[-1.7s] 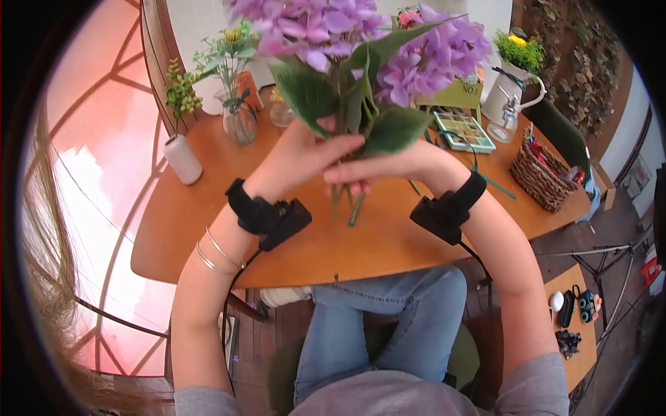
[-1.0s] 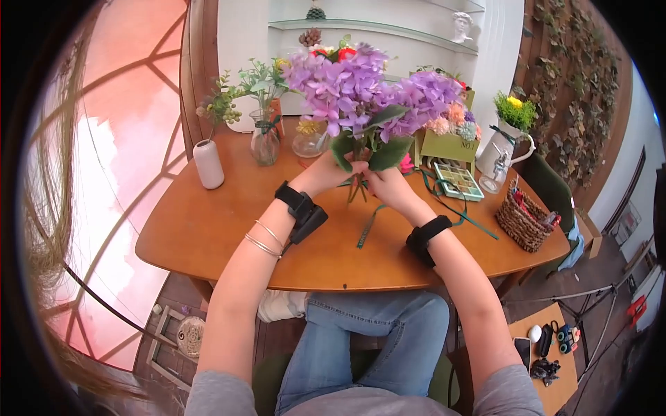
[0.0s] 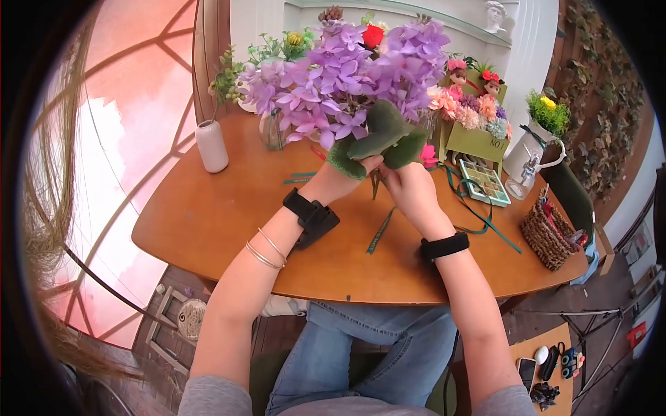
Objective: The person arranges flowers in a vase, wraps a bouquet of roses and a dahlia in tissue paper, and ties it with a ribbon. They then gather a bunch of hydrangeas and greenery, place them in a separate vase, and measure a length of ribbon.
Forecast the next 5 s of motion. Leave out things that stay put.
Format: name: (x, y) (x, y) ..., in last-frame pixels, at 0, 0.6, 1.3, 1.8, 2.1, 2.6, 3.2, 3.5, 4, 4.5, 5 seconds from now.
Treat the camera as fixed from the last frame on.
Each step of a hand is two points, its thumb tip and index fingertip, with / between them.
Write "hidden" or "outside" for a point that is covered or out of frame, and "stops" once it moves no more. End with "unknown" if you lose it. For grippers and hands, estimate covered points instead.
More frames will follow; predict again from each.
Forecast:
purple hydrangea bunch: (354, 99) (345, 98) (307, 96) (305, 99) (320, 97) (322, 92) (290, 92) (254, 105) (309, 88) (319, 82) (336, 81)
pink dahlia stem: (427, 156) (427, 156) (427, 156) (416, 158) (415, 158) (429, 133) (469, 41) (322, 58) (375, 118) (379, 123) (367, 137)
left hand: (378, 159)/(383, 147) (380, 162)/(384, 144) (357, 139)/(360, 133) (342, 144)/(348, 137) (332, 136)/(337, 124) (354, 148)/(356, 147) (345, 137)/(346, 140) (353, 148)/(354, 144) (372, 159)/(373, 149) (370, 168)/(375, 157) (363, 170)/(371, 152)
right hand: (386, 168)/(386, 163) (387, 170)/(386, 168) (409, 163)/(406, 160) (423, 200)/(425, 196) (423, 193)/(421, 189) (435, 184)/(435, 179) (447, 138)/(450, 131) (386, 164)/(384, 157) (383, 176)/(386, 174) (382, 175)/(379, 170) (379, 178)/(377, 179)

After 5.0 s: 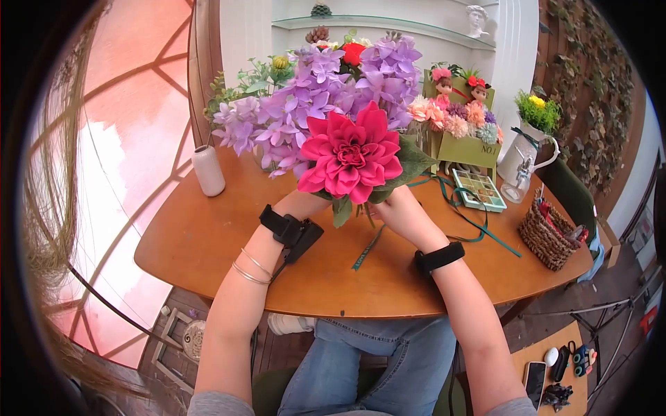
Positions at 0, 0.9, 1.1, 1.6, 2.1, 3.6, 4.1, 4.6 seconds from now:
purple hydrangea bunch: (317, 102) (285, 103) (288, 110) (321, 116) (107, 120) (223, 68) (256, 103) (255, 119)
pink dahlia stem: (351, 154) (339, 143) (469, 92) (404, 201) (382, 168) stops
green berry and leaf sprig: (219, 96) (219, 96) (219, 96) (219, 96) (219, 96) (177, 107) (329, 100) (323, 131)
left hand: (350, 187)/(357, 169) (331, 179)/(343, 158) (346, 160)/(351, 155) (360, 178)/(366, 172) (169, 136)/(179, 134) (247, 140)/(247, 131) (317, 158)/(321, 145) (314, 187)/(315, 155)
right hand: (366, 193)/(365, 195) (363, 195)/(363, 192) (388, 166)/(389, 169) (405, 207)/(408, 195) (356, 178)/(361, 172) (213, 143)/(218, 125) (317, 145)/(318, 143) (316, 167)/(317, 163)

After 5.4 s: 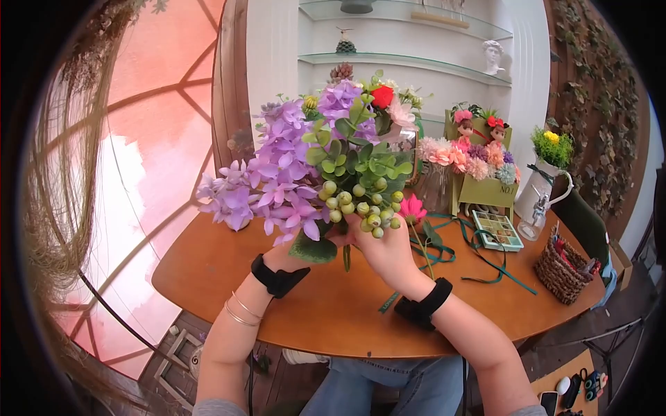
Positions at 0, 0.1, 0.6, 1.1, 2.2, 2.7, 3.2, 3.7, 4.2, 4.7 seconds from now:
purple hydrangea bunch: (286, 172) (287, 174) (260, 156) (262, 159) (276, 162) (242, 150) (279, 166) (353, 199) (345, 192) (345, 191)
green berry and leaf sprig: (359, 177) (356, 179) (313, 154) (298, 171) (322, 187) (284, 139) (270, 132) (344, 161) (337, 157) (336, 159)
left hand: (343, 243)/(346, 206) (342, 243)/(347, 208) (311, 217)/(313, 198) (307, 229)/(308, 194) (316, 233)/(320, 212) (297, 200)/(300, 199) (311, 206)/(319, 196) (357, 246)/(367, 244) (357, 242)/(365, 235) (360, 240)/(365, 237)
right hand: (351, 219)/(350, 220) (351, 224)/(349, 219) (385, 243)/(388, 242) (391, 281)/(390, 280) (392, 282)/(390, 280) (395, 283)/(394, 279) (396, 281)/(395, 279) (437, 249)/(433, 247) (442, 258)/(427, 252) (424, 265)/(434, 265)

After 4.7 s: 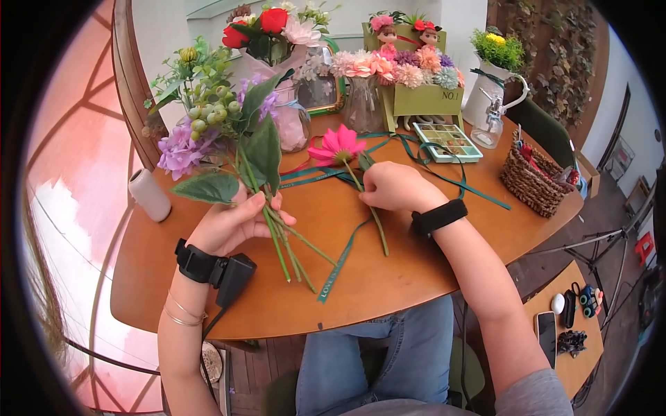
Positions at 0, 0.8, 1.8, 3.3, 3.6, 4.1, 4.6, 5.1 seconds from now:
purple hydrangea bunch: (229, 137) (217, 135) (195, 157) (208, 161) (201, 150) (139, 134) hidden (57, 133)
pink dahlia stem: (338, 148) (326, 139) (334, 145) stops
green berry and leaf sprig: (211, 104) (199, 106) (178, 122) (175, 137) (188, 113) (186, 119) (59, 107) (77, 101)
left hand: (261, 192)/(273, 186) (253, 188)/(266, 181) (237, 175)/(250, 170) (240, 174)/(252, 174) (243, 177)/(256, 172) (227, 172)/(229, 161) (82, 146)/(87, 139) (99, 139)/(102, 140)
right hand: (364, 198)/(377, 195) (371, 184)/(379, 187) (355, 142)/(358, 147) (499, 264)/(479, 197) (417, 129)/(400, 94) (337, 174)/(350, 177) (325, 196)/(331, 197) (327, 192)/(331, 194)

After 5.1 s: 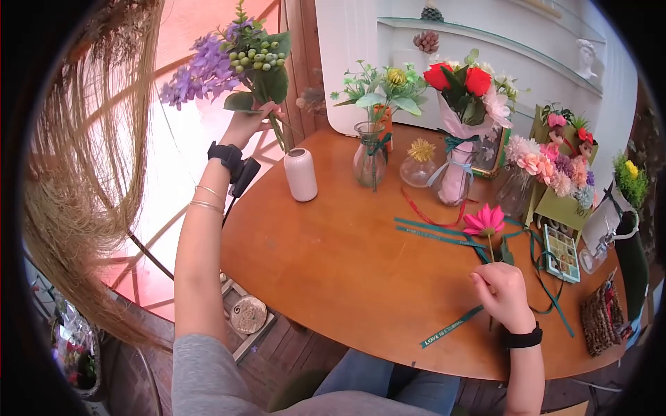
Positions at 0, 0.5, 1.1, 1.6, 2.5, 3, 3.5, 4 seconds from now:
purple hydrangea bunch: (221, 71) (228, 50) (237, 62) (248, 57) (259, 98) (272, 103) (276, 107) (277, 106)
green berry and leaf sprig: (255, 52) (260, 28) (275, 41) (294, 41) (291, 88) (305, 107) (307, 115) (303, 121)
left hand: (274, 103)/(275, 104) (275, 85)/(276, 90) (288, 99)/(292, 99) (286, 94)/(287, 92) (293, 135)/(294, 130) (299, 149)/(300, 143) (303, 154)/(301, 142) (301, 156)/(301, 143)
right hand: (478, 275)/(480, 277) (479, 271)/(481, 273) (294, 144)/(314, 135) (289, 135)/(295, 132) (313, 161)/(313, 160) (426, 249)/(420, 240) (477, 254)/(473, 248) (472, 273)/(469, 265)

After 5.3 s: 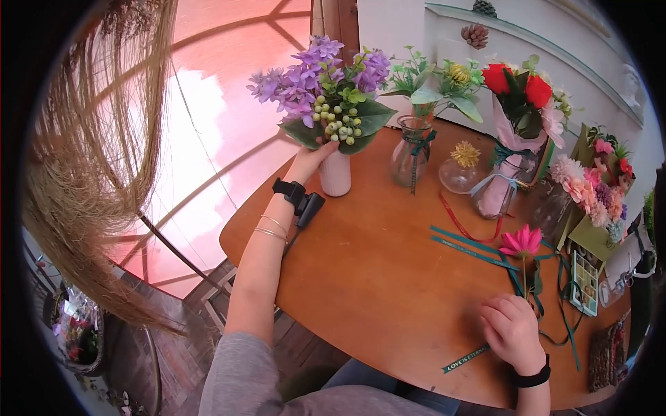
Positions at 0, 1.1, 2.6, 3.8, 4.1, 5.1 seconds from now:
purple hydrangea bunch: (314, 92) (317, 86) (320, 86) (333, 87) (334, 83) (322, 87)
green berry and leaf sprig: (337, 112) (331, 116) (332, 118) (348, 123) (356, 123) (341, 125)
pale pink ribbed vase: (335, 174) (335, 174) (335, 176) (348, 180) stops
left hand: (337, 143)/(334, 134) (331, 143)/(330, 134) (334, 152)/(332, 137) (346, 153)/(343, 141) (350, 159)/(347, 143) (344, 157)/(342, 139)

